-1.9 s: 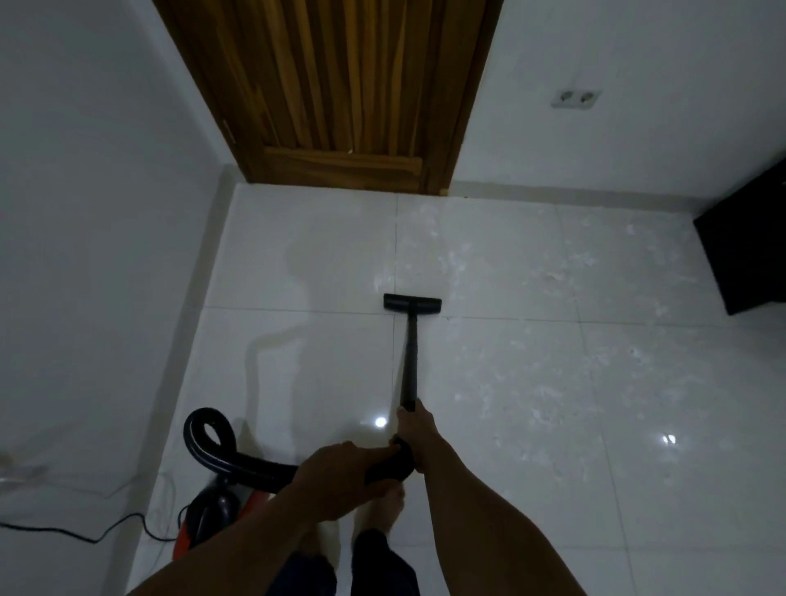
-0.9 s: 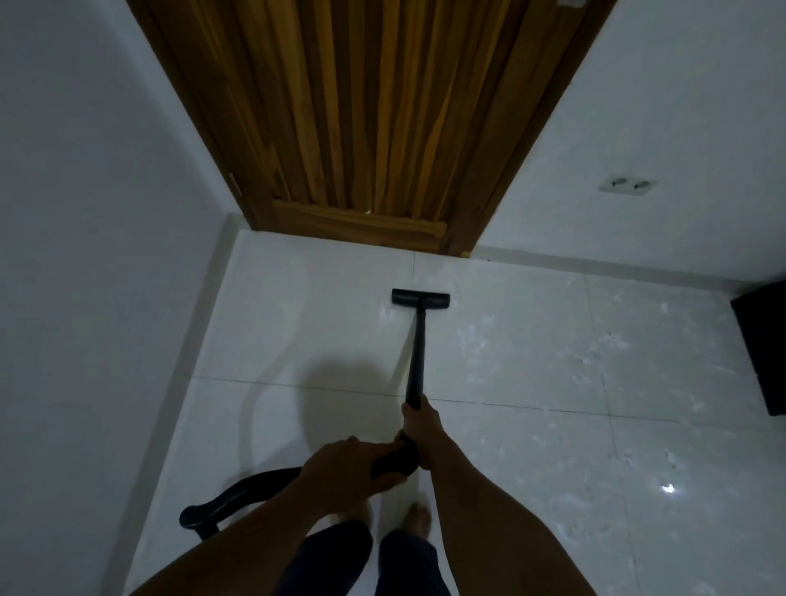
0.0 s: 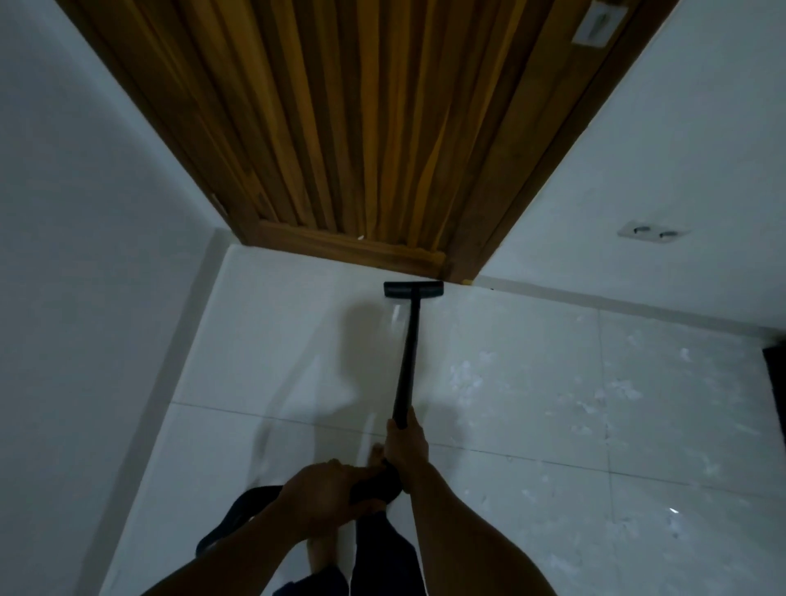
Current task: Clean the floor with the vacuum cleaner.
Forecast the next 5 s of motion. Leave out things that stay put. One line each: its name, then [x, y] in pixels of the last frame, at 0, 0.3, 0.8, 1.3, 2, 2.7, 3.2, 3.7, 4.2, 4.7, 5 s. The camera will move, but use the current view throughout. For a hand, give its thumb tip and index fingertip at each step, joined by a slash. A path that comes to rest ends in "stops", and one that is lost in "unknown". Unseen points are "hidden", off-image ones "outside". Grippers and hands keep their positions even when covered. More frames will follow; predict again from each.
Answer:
red vacuum cleaner with black wand and hose: [408, 362] [433, 369] [425, 346] [380, 454] outside outside outside outside outside outside outside
left hand: [390, 501]/[390, 470] [405, 490]/[408, 461] [410, 458]/[413, 434] outside/[359, 574] outside outside unknown
right hand: [392, 417]/[403, 401] [408, 425]/[419, 411] [408, 394]/[415, 386] [365, 498]/[372, 490] outside outside outside outside outside outside outside

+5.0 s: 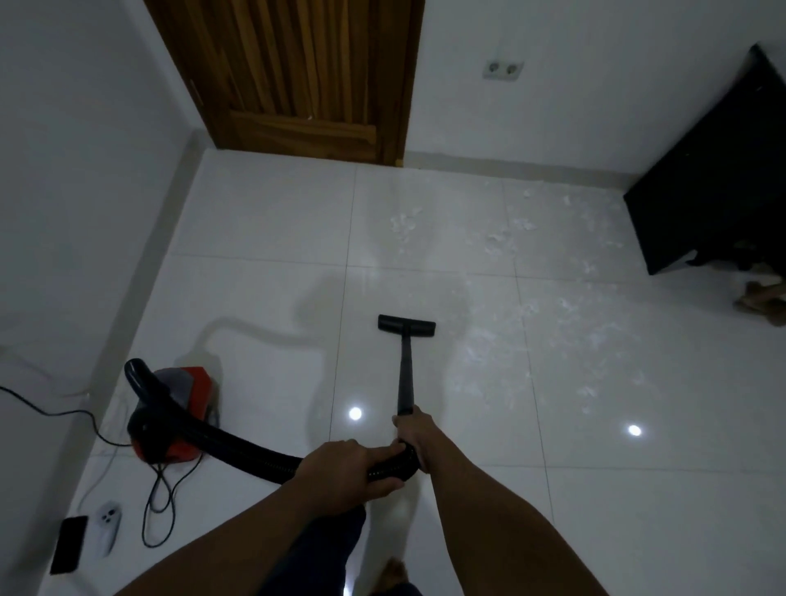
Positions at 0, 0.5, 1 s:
red vacuum cleaner with black wand and hose: [405, 374] [379, 292] [386, 245]
left hand: [406, 479]/[409, 434] [364, 355]/[372, 329] [375, 291]/[381, 274]
right hand: [392, 418]/[402, 414] [367, 333]/[379, 339] [377, 288]/[385, 290]

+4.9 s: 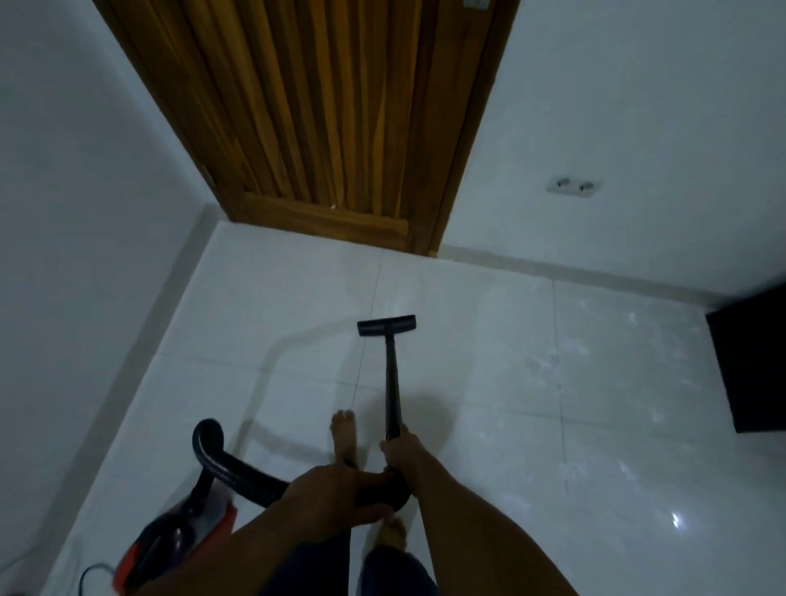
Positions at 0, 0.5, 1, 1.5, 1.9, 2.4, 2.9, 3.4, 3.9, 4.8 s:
red vacuum cleaner with black wand and hose: [393, 385] [372, 522] outside outside outside outside outside outside outside outside
left hand: [387, 505]/[391, 473] outside outside outside outside outside outside outside outside outside
right hand: [383, 444]/[395, 429] [346, 578]/[361, 553] outside outside outside outside outside outside outside outside

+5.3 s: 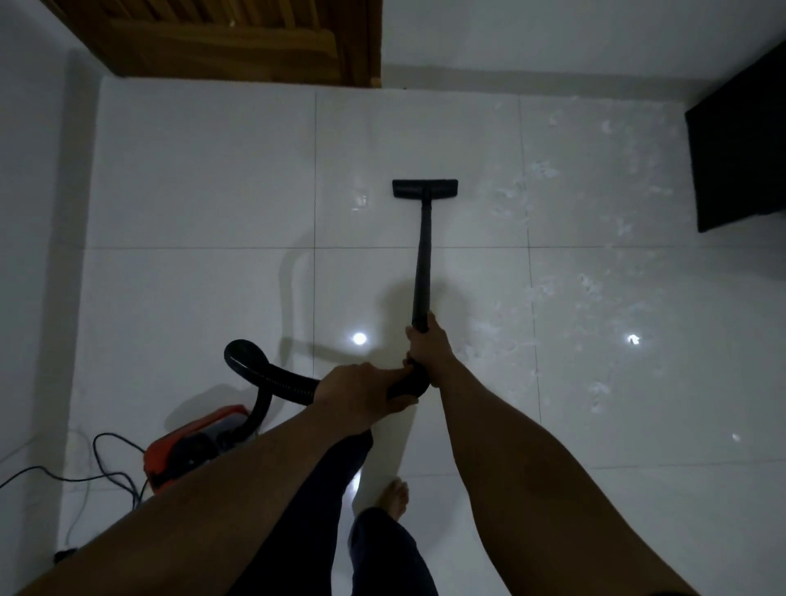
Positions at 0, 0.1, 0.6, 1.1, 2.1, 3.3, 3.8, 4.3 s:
red vacuum cleaner with black wand and hose: [424, 264] [419, 245] [430, 186] [424, 107] [404, 110] [456, 521] outside outside
left hand: [414, 393]/[411, 365] [408, 363]/[403, 337] [403, 298]/[404, 279] [410, 200]/[407, 189] [391, 206]/[382, 177] outside outside outside
right hand: [405, 329]/[421, 311] [401, 305]/[416, 289] [408, 253]/[428, 240] [407, 180]/[424, 169] [385, 184]/[397, 179] [431, 546]/[439, 512] outside outside

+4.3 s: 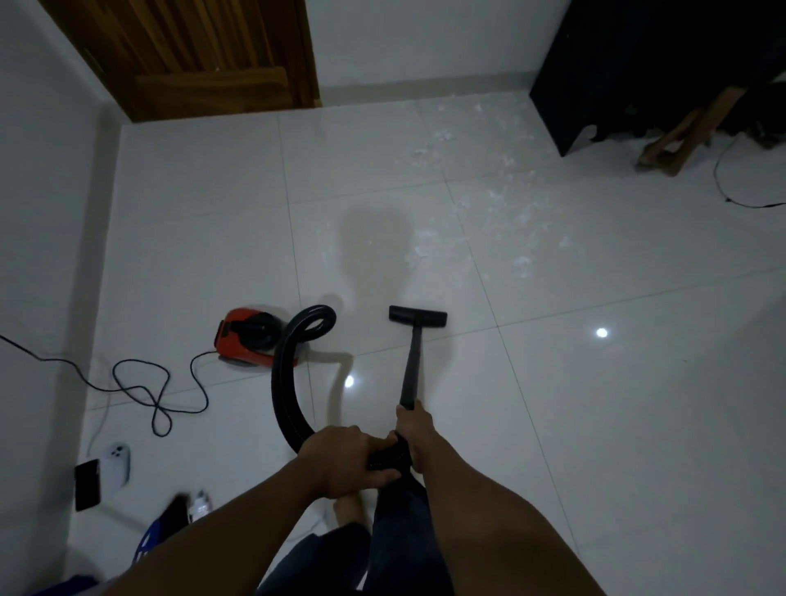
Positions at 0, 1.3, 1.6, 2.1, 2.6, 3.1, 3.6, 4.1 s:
red vacuum cleaner with black wand and hose: [411, 367] [454, 224] [442, 194] [408, 131] [397, 92] [395, 41] [402, 38] [381, 12]
left hand: [400, 470]/[399, 436] [477, 273]/[466, 266] [461, 234]/[454, 224] [417, 152]/[411, 160] [406, 100]/[404, 104] [407, 55]/[404, 62] [407, 40]/[404, 51] [382, 10]/[381, 24]
right hand: [393, 406]/[403, 404] [447, 267]/[447, 268] [439, 236]/[439, 240] [406, 175]/[406, 180] [391, 139]/[394, 151] [393, 81]/[400, 87] [400, 80]/[402, 84] [380, 52]/[387, 59]

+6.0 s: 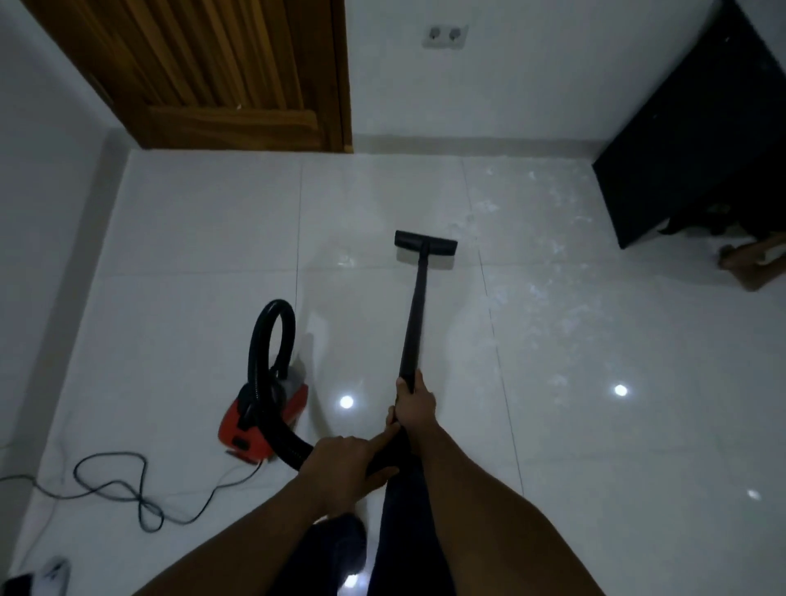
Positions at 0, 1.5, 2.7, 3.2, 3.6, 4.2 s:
red vacuum cleaner with black wand and hose: [414, 322] outside [529, 411] [558, 351] [541, 294] [507, 206]
left hand: [398, 464]/[401, 411] outside [535, 552]/[527, 499] [582, 466]/[566, 428] [579, 388]/[557, 366] [524, 269]/[518, 255]
right hand: [394, 375]/[411, 369] outside [511, 460]/[509, 448] [536, 398]/[536, 388] [527, 343]/[531, 334] [496, 250]/[500, 248]

